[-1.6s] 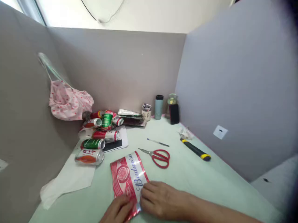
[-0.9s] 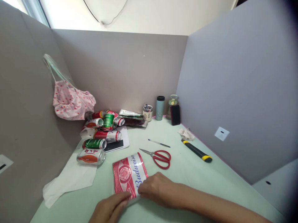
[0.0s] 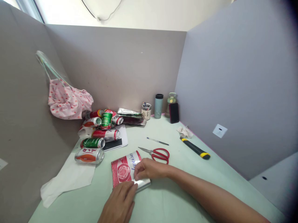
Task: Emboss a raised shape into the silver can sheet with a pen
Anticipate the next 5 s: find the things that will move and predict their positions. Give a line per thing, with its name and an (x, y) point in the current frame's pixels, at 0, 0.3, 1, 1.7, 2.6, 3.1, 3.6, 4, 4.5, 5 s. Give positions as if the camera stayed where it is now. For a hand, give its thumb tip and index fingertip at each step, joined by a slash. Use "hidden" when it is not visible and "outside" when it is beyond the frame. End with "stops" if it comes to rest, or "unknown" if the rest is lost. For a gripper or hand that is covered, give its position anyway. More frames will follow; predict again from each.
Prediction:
red and silver can sheet: (130, 173) (129, 171) (127, 170) (128, 168) (127, 167) (126, 166) (128, 163) (130, 162) (129, 157) (128, 156)
left hand: (133, 199)/(138, 186) (129, 192)/(136, 181) (126, 188)/(132, 176) (125, 173)/(126, 175) (126, 171)/(125, 173) (121, 167)/(122, 170) (130, 171)/(130, 159) (137, 173)/(130, 155) (132, 160)/(132, 150) (133, 160)/(131, 154)
right hand: (136, 181)/(135, 181) (136, 178)/(135, 180) (143, 183)/(140, 183) (138, 171)/(135, 173) (137, 175)/(137, 173) (134, 165)/(134, 165) (132, 160)/(133, 163) (137, 152)/(137, 154) (129, 162)/(129, 153) (130, 161)/(130, 153)

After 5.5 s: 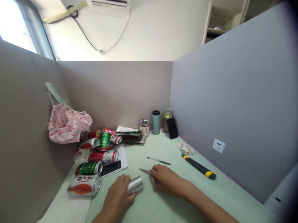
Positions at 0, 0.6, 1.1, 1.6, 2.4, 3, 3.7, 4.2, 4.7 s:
red and silver can sheet: (132, 186) (130, 180) (139, 188) (142, 189) (142, 191) (145, 184) (141, 182) (142, 191) (145, 187)
red-handled scissors: (155, 175) (168, 160) (167, 162) stops
left hand: (128, 193)/(130, 187) (130, 189)/(130, 180) unknown
right hand: (153, 185)/(152, 179) (153, 170)/(150, 160) (138, 189)/(129, 184) (135, 186)/(137, 182) (137, 181)/(136, 176) (138, 178)/(140, 168) (135, 190)/(137, 164) (138, 197)/(134, 168) (135, 191)/(136, 174)

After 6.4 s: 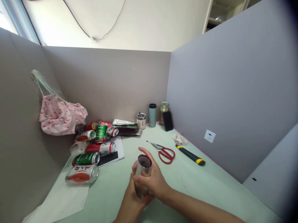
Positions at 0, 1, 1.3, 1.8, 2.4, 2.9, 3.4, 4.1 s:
red and silver can sheet: (143, 173) (138, 178) (139, 180) (138, 179) (142, 190) (139, 189) (135, 188) (133, 196)
right hand: (133, 178)/(139, 148) (131, 197)/(132, 171) (140, 165)/(132, 172) (137, 166)/(130, 166) (139, 174)/(132, 172) (145, 165)/(130, 163) (138, 166)/(132, 172) (138, 175)/(133, 179)

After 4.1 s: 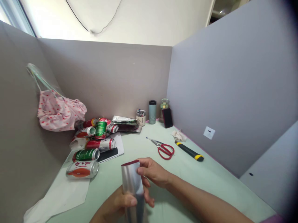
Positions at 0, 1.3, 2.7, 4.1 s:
red and silver can sheet: (133, 190) (138, 183) (135, 169) (134, 167)
left hand: (135, 202)/(148, 187) (150, 195)/(149, 178) (139, 178)/(136, 160) (135, 179)/(135, 162)
right hand: (138, 170)/(133, 173) (130, 181)/(129, 161) (134, 167)/(135, 148) (141, 163)/(138, 152)

